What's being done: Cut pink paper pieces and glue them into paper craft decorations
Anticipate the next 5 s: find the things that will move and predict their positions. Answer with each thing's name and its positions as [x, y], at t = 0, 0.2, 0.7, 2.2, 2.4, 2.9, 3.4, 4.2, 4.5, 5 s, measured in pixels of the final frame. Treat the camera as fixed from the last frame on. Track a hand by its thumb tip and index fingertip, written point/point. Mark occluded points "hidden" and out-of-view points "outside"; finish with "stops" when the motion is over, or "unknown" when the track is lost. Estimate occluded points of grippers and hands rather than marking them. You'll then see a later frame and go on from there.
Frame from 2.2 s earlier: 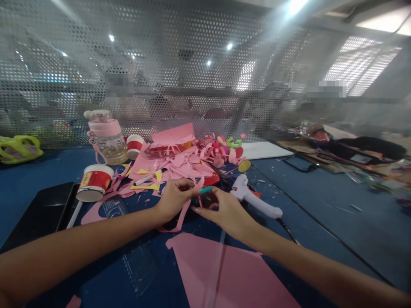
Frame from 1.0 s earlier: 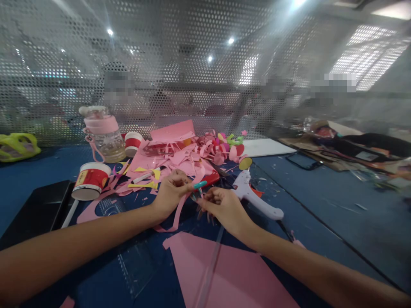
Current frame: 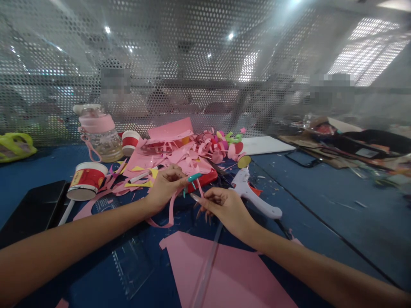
pink paper strip rolled into a stem: [196, 185] [196, 185] [197, 184] [194, 184] [193, 184] [195, 183] [200, 182] [202, 182] [208, 179] [211, 177]
left hand: [194, 179]/[187, 182] [194, 179]/[187, 183] [194, 179]/[187, 183] [194, 173]/[185, 176] [193, 173]/[183, 176] [194, 171]/[186, 159] [195, 179]/[188, 162] [196, 181]/[193, 167] [196, 180]/[194, 178] [185, 177]/[187, 169]
right hand: [197, 197]/[200, 205] [196, 197]/[200, 205] [197, 197]/[200, 205] [192, 201]/[198, 209] [191, 201]/[198, 209] [195, 199]/[199, 208] [197, 197]/[201, 205] [198, 194]/[202, 202] [203, 189]/[203, 196] [204, 187]/[205, 196]

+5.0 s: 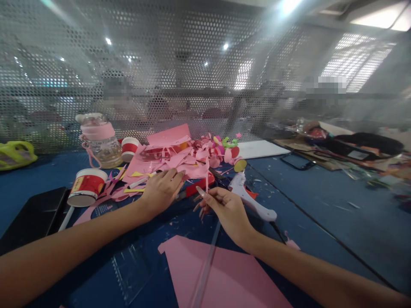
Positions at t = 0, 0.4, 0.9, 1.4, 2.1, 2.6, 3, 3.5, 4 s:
pink paper strip rolled into a stem: [207, 181] [204, 181] [201, 182] [201, 182] [199, 185] [193, 190] [195, 188] [200, 184] [202, 185]
left hand: [183, 181]/[185, 174] [186, 182]/[191, 173] [188, 179]/[188, 174] [192, 180]/[193, 171] [202, 188]/[199, 177] [212, 209]/[204, 189] [189, 175]/[203, 181] [182, 176]/[181, 175] [185, 179]/[183, 181]
right hand: [200, 191]/[201, 199] [199, 195]/[199, 202] [195, 198]/[197, 207] [196, 199]/[196, 206] [193, 200]/[194, 201] [191, 206]/[196, 209] [191, 202]/[196, 206] [194, 197]/[200, 204] [197, 194]/[202, 202]

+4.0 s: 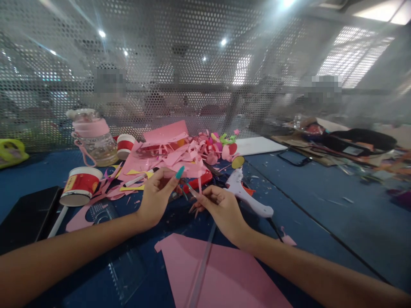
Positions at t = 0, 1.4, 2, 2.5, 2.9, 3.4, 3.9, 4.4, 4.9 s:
pink paper strip rolled into a stem: [199, 182] [193, 185] [197, 187] [195, 187] [193, 189] [193, 191] stops
left hand: [181, 176]/[179, 179] [193, 191]/[186, 191] [189, 187]/[193, 187] [191, 186]/[184, 188] [192, 187]/[185, 189] [194, 189]/[190, 196] [192, 189]/[189, 196] [191, 191]/[189, 195] [192, 193]/[191, 196]
right hand: [193, 192]/[198, 200] [193, 194]/[192, 200] [193, 193]/[193, 199] [192, 193]/[193, 200] [191, 195]/[193, 202] [189, 198]/[193, 204] [188, 199]/[192, 205] stops

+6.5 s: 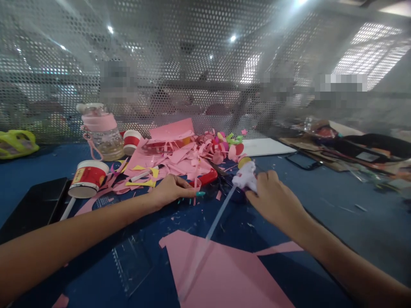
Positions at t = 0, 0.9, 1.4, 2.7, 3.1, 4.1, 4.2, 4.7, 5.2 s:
white hot glue gun: [247, 179] [238, 198] [238, 198] [237, 198] [237, 198] [243, 195] [242, 196] [238, 199] [239, 199]
right hand: [251, 187]/[256, 184] [231, 206]/[232, 214] [231, 206]/[226, 207] [231, 208]/[227, 211] [230, 209]/[227, 213] [234, 204]/[230, 208] [233, 206]/[229, 207] [234, 210]/[227, 201] [234, 210]/[228, 208]

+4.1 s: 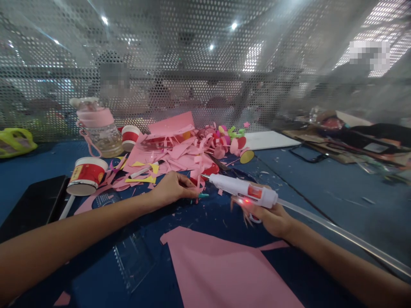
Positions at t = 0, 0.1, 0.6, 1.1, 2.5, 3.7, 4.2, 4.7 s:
white hot glue gun: [247, 191] [246, 192] [241, 194] [242, 194] [241, 193] [241, 192] [248, 189] [242, 183]
left hand: [201, 194]/[197, 195] [201, 194]/[197, 194] [200, 195]/[196, 196] [202, 193]/[196, 196] [202, 193]/[196, 196] [201, 193]/[195, 196] [202, 193]/[196, 196] [201, 185]/[194, 189]
right hand: [237, 200]/[233, 203] [237, 202]/[231, 203] [237, 206]/[229, 196] [237, 206]/[231, 203] [236, 205]/[229, 199] [235, 204]/[228, 199] [238, 197]/[237, 199] [255, 193]/[256, 186]

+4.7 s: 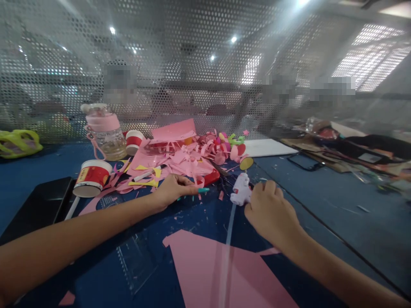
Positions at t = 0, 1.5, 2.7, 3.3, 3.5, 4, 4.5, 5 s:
white hot glue gun: [242, 189] [250, 200] stops
left hand: [203, 190]/[196, 193] [205, 187]/[190, 175] [204, 181]/[192, 175] [203, 184]/[192, 175] [203, 184]/[190, 179] [203, 184]/[189, 180] [202, 184]/[192, 182] [204, 184]/[188, 184]
right hand: [255, 199]/[255, 192] [194, 197]/[198, 205] [193, 196]/[200, 204] [194, 198]/[199, 207] [193, 198]/[198, 206] [192, 198]/[199, 207] [192, 197]/[199, 206] [191, 198]/[197, 209]

